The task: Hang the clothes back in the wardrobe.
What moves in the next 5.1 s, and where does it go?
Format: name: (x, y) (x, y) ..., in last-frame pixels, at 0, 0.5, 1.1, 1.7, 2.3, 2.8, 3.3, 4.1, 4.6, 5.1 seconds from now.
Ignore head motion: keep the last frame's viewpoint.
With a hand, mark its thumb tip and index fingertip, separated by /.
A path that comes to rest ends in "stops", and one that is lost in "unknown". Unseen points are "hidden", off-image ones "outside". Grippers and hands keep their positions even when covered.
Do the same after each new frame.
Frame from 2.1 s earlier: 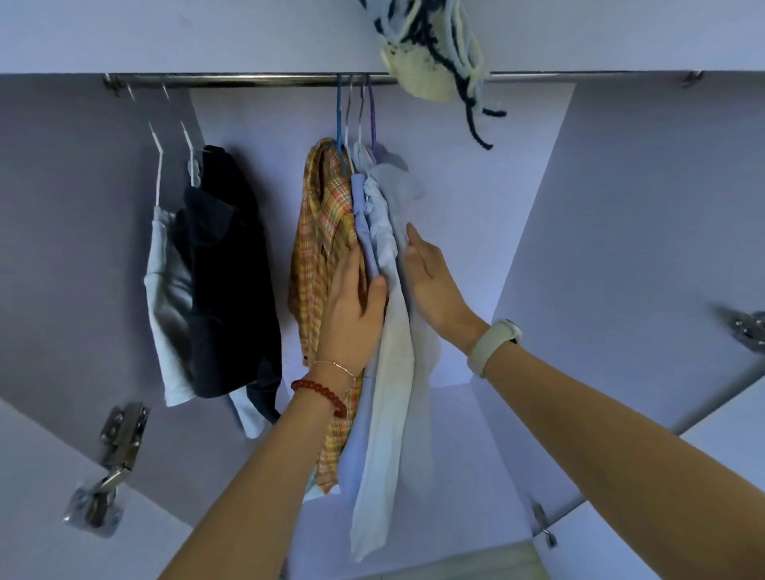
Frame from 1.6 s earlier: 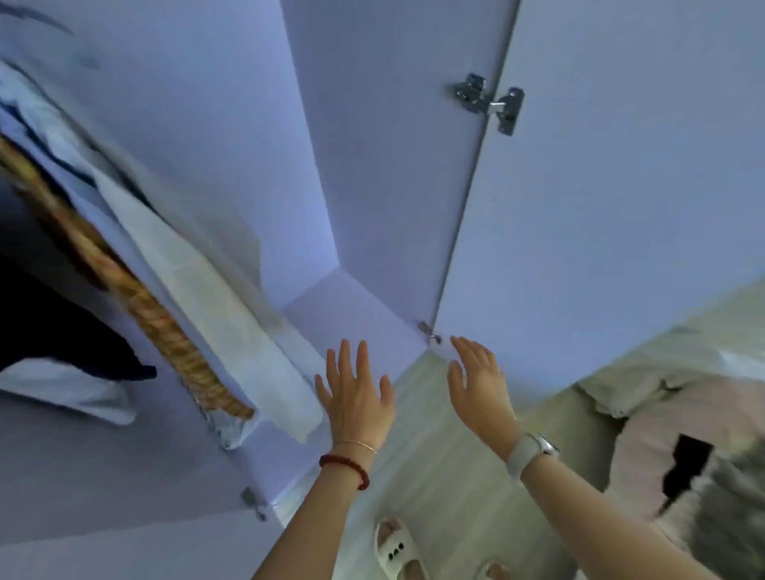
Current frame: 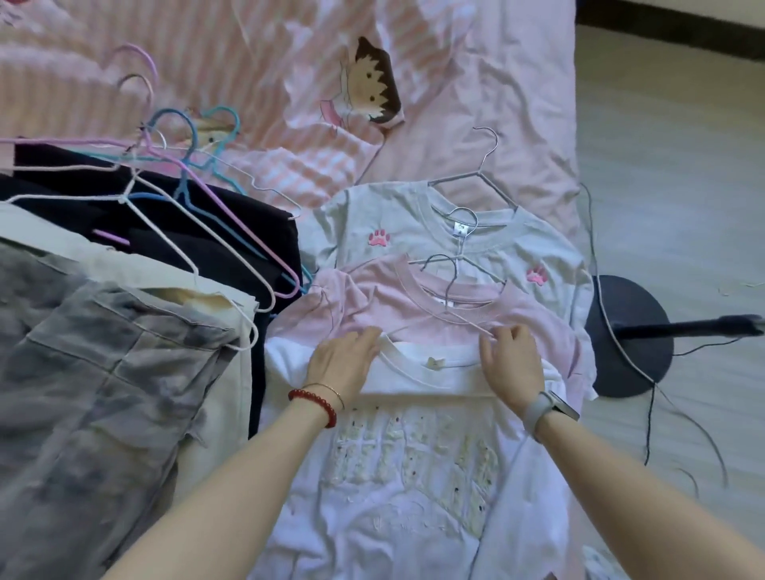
white long-sleeved top on hanger: (412, 466) (408, 494) (300, 574) outside outside outside outside outside stops
left hand: (377, 337)/(376, 326) (274, 539)/(291, 505) outside unknown
right hand: (488, 340)/(492, 336) (427, 472)/(442, 496) outside unknown

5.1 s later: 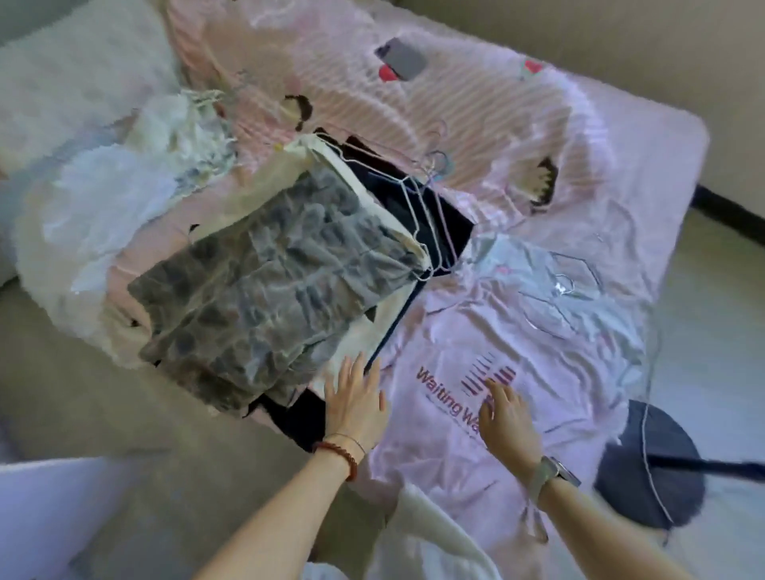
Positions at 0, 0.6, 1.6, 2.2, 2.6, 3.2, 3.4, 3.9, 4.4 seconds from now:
pink printed shirt on hanger: (478, 401) (487, 394) (502, 393) (354, 485) outside outside hidden hidden hidden
left hand: (384, 383)/(378, 346) (456, 368)/(460, 346) (484, 314)/(492, 283) (216, 428)/(220, 442) outside unknown
right hand: (484, 400)/(487, 388) (562, 349)/(573, 330) (572, 350)/(565, 372) (341, 379)/(343, 382) outside unknown

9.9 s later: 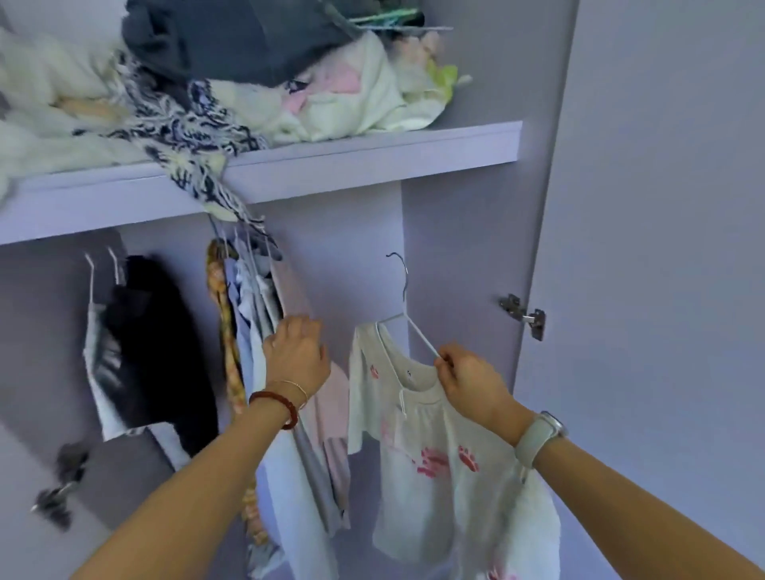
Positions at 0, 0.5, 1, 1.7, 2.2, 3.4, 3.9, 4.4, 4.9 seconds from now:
white paw-print T-shirt on hanger: (442, 472) (388, 402) (343, 344) (310, 375) (308, 378) hidden hidden hidden hidden
left hand: (320, 342)/(318, 320) (302, 316)/(298, 309) (278, 314)/(269, 292) (254, 307)/(224, 289) (252, 313)/(240, 295) unknown
right hand: (438, 355)/(439, 362) (380, 310)/(382, 318) (303, 247)/(306, 253) (274, 285)/(280, 269) (270, 291)/(276, 275) unknown

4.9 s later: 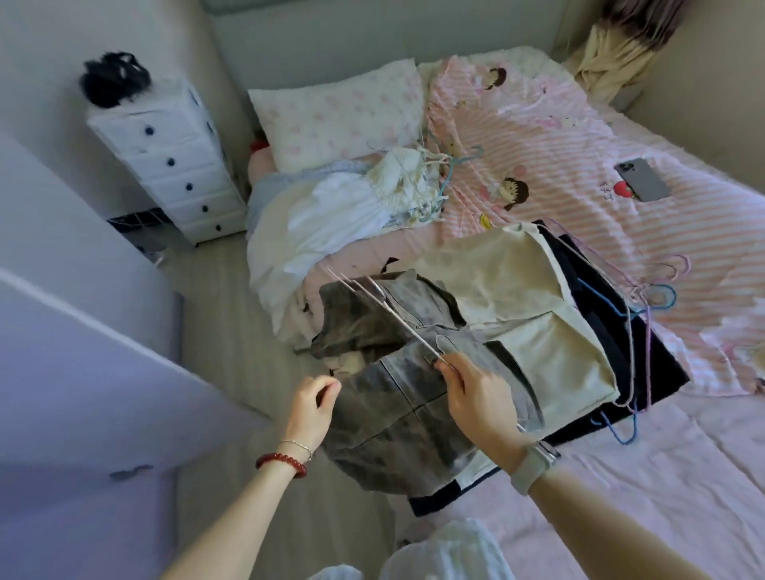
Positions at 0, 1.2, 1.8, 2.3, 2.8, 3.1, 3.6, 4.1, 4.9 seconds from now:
camouflage shorts on hanger: (406, 389) outside outside hidden outside outside hidden hidden hidden
cream shorts on hanger: (526, 317) (526, 317) (526, 317) (526, 317) (526, 317) (526, 317) (526, 317) (526, 317) (488, 327)
left hand: (336, 386)/(340, 389) outside unknown
right hand: (441, 359)/(436, 359) outside outside unknown

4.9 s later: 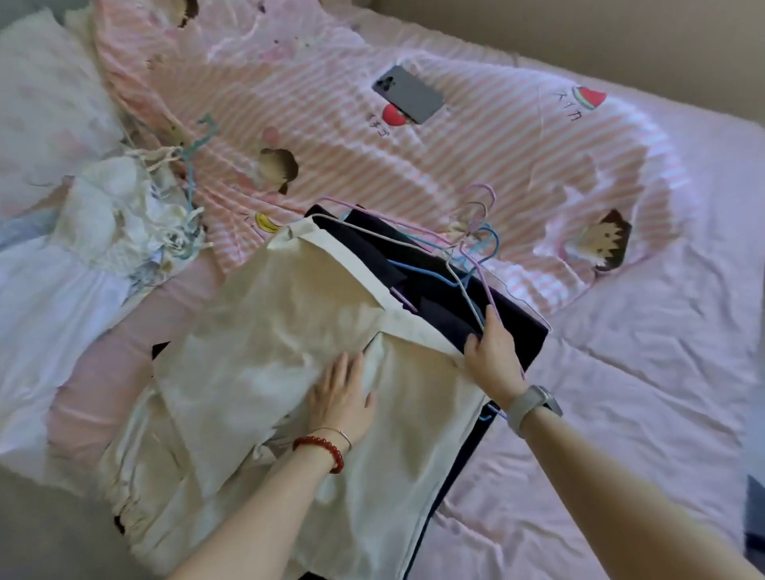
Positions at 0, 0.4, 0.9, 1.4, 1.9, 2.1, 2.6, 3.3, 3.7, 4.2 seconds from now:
cream shorts on hanger: (311, 407) (318, 386) (218, 535) hidden hidden hidden hidden hidden hidden hidden
left hand: (369, 383)/(357, 342) (364, 396)/(352, 371) (178, 320)/(123, 265) unknown
right hand: (474, 335)/(487, 306) (449, 311)/(441, 313) (335, 284)/(327, 290) unknown

